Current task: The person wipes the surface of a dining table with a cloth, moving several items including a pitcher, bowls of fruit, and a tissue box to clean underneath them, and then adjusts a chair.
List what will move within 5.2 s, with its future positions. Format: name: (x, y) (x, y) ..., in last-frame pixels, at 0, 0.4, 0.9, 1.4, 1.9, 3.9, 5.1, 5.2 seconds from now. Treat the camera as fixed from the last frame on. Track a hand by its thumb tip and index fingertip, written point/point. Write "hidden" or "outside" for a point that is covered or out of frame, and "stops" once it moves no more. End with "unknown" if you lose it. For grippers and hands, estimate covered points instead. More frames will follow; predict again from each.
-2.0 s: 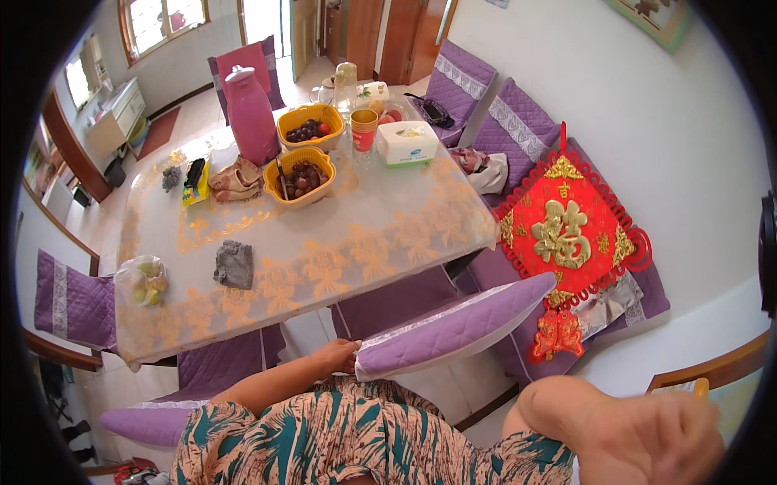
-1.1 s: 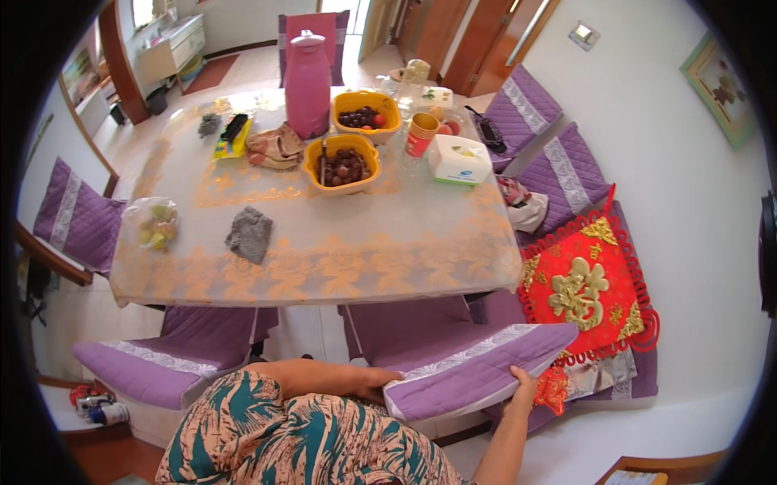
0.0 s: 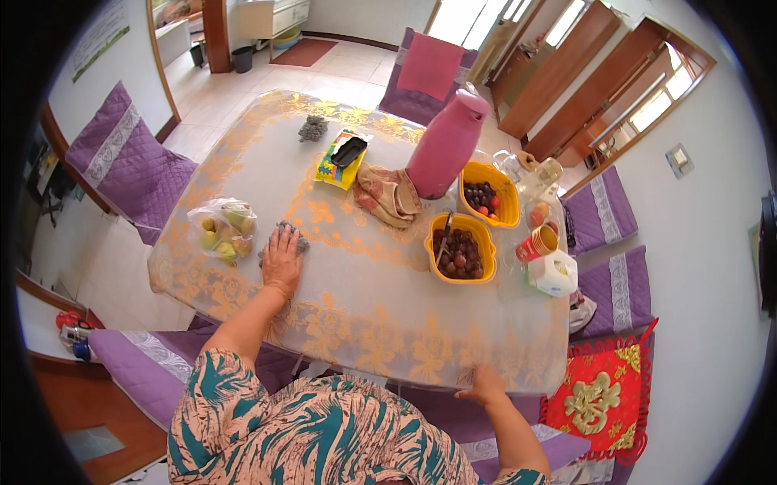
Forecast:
gray wiping cloth: (284, 242) (337, 222) (375, 219) (400, 260) (279, 260) (434, 322) stops
yellow basket of red grapes with a knife: (460, 250) (460, 250) (460, 250) (460, 250) (460, 250) (450, 250) (335, 230) (335, 230)
left hand: (302, 258)/(301, 232) (360, 231)/(349, 208) (392, 228)/(389, 209) (407, 288)/(416, 260) (304, 271)/(294, 246) (427, 252)/(414, 249) (393, 303)/(402, 275) (423, 339)/(441, 313)

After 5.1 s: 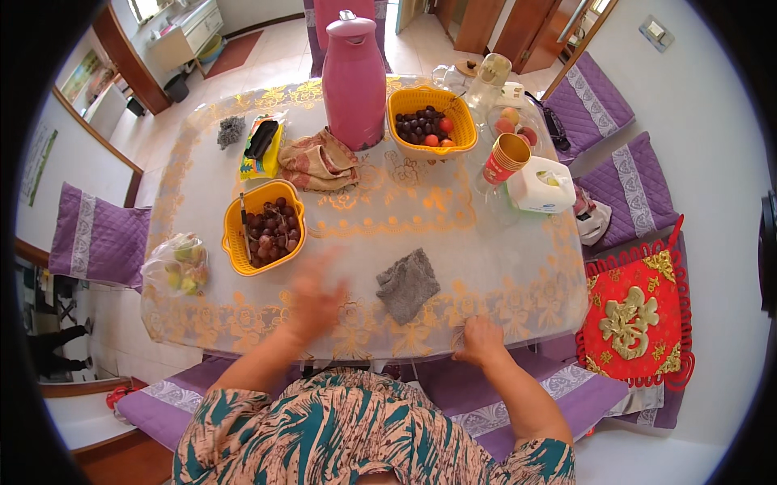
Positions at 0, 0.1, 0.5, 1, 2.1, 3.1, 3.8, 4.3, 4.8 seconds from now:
gray wiping cloth: (408, 285) (412, 281) (338, 219) (365, 176) (347, 227) (393, 277) (472, 288) (438, 306) (412, 311)
left hand: (342, 284)/(337, 252) (397, 308)/(406, 276) (362, 241)/(348, 213) (386, 189)/(372, 166) (362, 258)/(361, 227) (395, 297)/(385, 266) (341, 307)/(337, 279) (343, 280)/(343, 261) (403, 256)/(396, 230)
right hand: (454, 356)/(469, 328) (454, 356)/(469, 327) (450, 358)/(466, 331) (449, 357)/(464, 332) (451, 358)/(467, 330) (414, 318)/(422, 295) (449, 307)/(457, 280) (429, 337)/(422, 310) (398, 339)/(394, 311)

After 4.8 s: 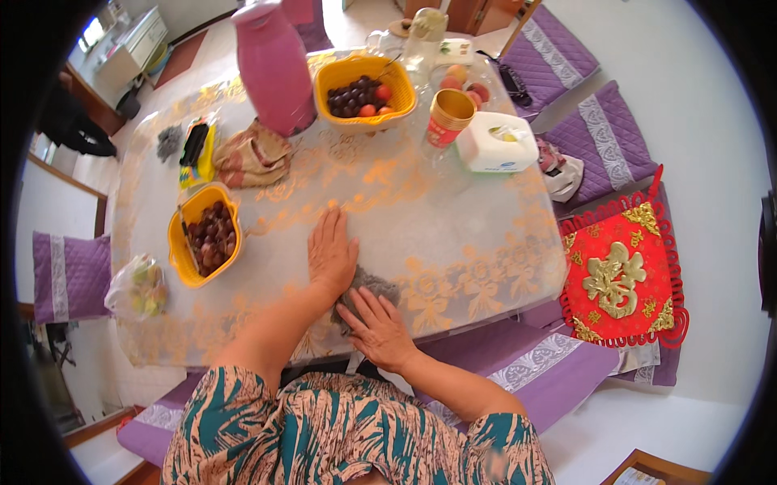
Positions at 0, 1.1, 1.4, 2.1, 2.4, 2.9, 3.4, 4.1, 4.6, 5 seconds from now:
gray wiping cloth: (365, 299) (505, 216) stops
clear drinking glass: (447, 170) (447, 170) (446, 175) (317, 189) (305, 199) (301, 192) stops
stack of red and gold paper cups: (449, 116) (449, 116) (449, 116) (449, 116) (449, 116) (447, 117) (454, 122) (366, 132) (327, 128) (327, 128)
left hand: (353, 240)/(340, 214) (359, 248)/(339, 219) (368, 248)/(345, 219) (369, 252)/(360, 229) (372, 248)/(362, 224) (375, 253)/(360, 237) (373, 254)/(359, 238) stops
right hand: (361, 329)/(351, 301) (442, 220)/(486, 185) (431, 190)/(471, 177) (315, 215)/(347, 179) (310, 228)/(338, 183) (445, 131)/(495, 106) (432, 143)/(463, 124) (359, 167)/(380, 144) (358, 173)/(381, 143) (499, 167)/(501, 142)

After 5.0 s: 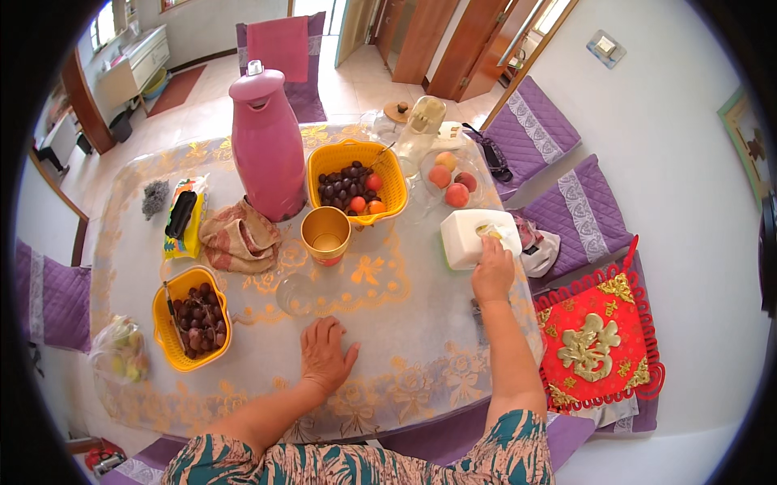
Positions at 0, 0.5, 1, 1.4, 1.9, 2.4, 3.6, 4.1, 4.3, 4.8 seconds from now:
gray wiping cloth: (480, 318) (480, 318) (480, 318) (489, 310) (425, 259) (437, 245) (522, 313) (529, 319) (472, 294) (523, 339)
white tissue box: (480, 239) (474, 243) (399, 286) (375, 282) stops
left hand: (354, 347)/(343, 333) (354, 346)/(341, 331) (351, 345)/(341, 332) (347, 345)/(339, 334) (344, 347)/(336, 331) stops
right hand: (482, 260)/(486, 236) (473, 269)/(477, 243) (398, 319)/(393, 291) (473, 319)/(491, 298) (418, 287)/(409, 266) (432, 265)/(431, 242) (512, 327)/(527, 311) (516, 326)/(533, 312) (455, 312)/(462, 290) (503, 352)/(519, 334)

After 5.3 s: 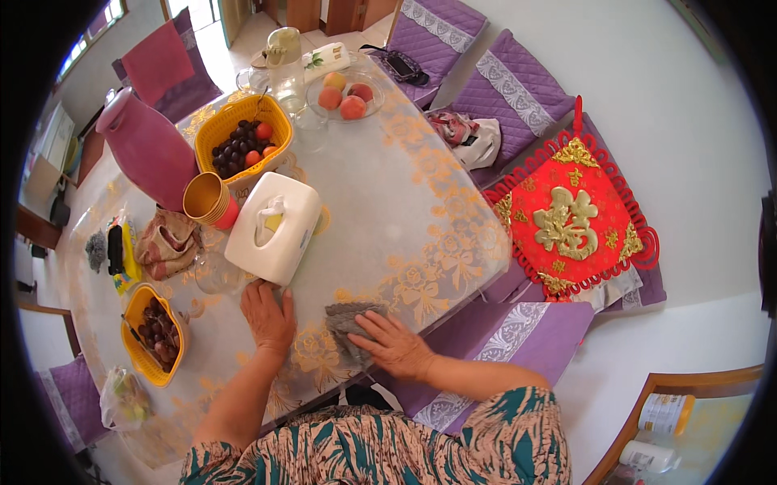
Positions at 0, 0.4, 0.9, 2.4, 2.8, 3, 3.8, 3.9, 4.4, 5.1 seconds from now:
gray wiping cloth: (356, 330) (490, 237) (351, 273) (326, 174) (313, 170) (337, 187) (343, 311) (343, 332) (365, 280) (356, 314)
left hand: (286, 295)/(275, 287) (289, 296)/(276, 287) (290, 297)/(278, 289) (295, 302)/(276, 290) (294, 302)/(275, 287) (292, 302)/(271, 287) (290, 294)/(279, 286) (291, 293)/(280, 283) (333, 377)/(330, 368) (377, 441)/(374, 431)
right hand: (379, 354)/(358, 331) (469, 248)/(485, 226) (364, 292)/(348, 266) (327, 202)/(316, 181) (317, 194)/(300, 180) (356, 201)/(336, 188) (353, 340)/(340, 313) (365, 350)/(340, 335) (363, 310)/(358, 280) (380, 335)/(353, 318)

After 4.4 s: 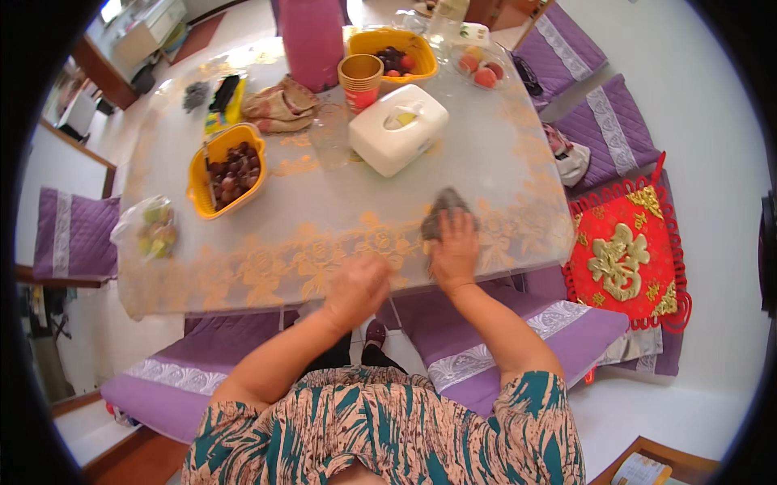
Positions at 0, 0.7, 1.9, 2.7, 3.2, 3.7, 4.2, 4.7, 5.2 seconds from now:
gray wiping cloth: (448, 216) (428, 242) (626, 280) (571, 309) (577, 206) (536, 223) (515, 234) (507, 218) (523, 208)
chair with purple quilted cover: (534, 349) (534, 349) (521, 347) (465, 359) (431, 364) (504, 378) stops
left hand: (387, 282)/(389, 272) (382, 380)/(383, 370) (446, 387)/(437, 374) (364, 363)/(365, 355) (339, 398)/(319, 383) (484, 385)/(472, 381) (467, 388)/(450, 384) (473, 385)/(455, 383) (474, 379)/(456, 377)
right hand: (434, 243)/(443, 213) (440, 271)/(423, 244) (626, 287)/(631, 275) (575, 323)/(576, 301) (579, 227)/(580, 203) (542, 239)/(533, 224) (523, 253)/(515, 237) (512, 239)/(503, 226) (526, 228)/(519, 213)

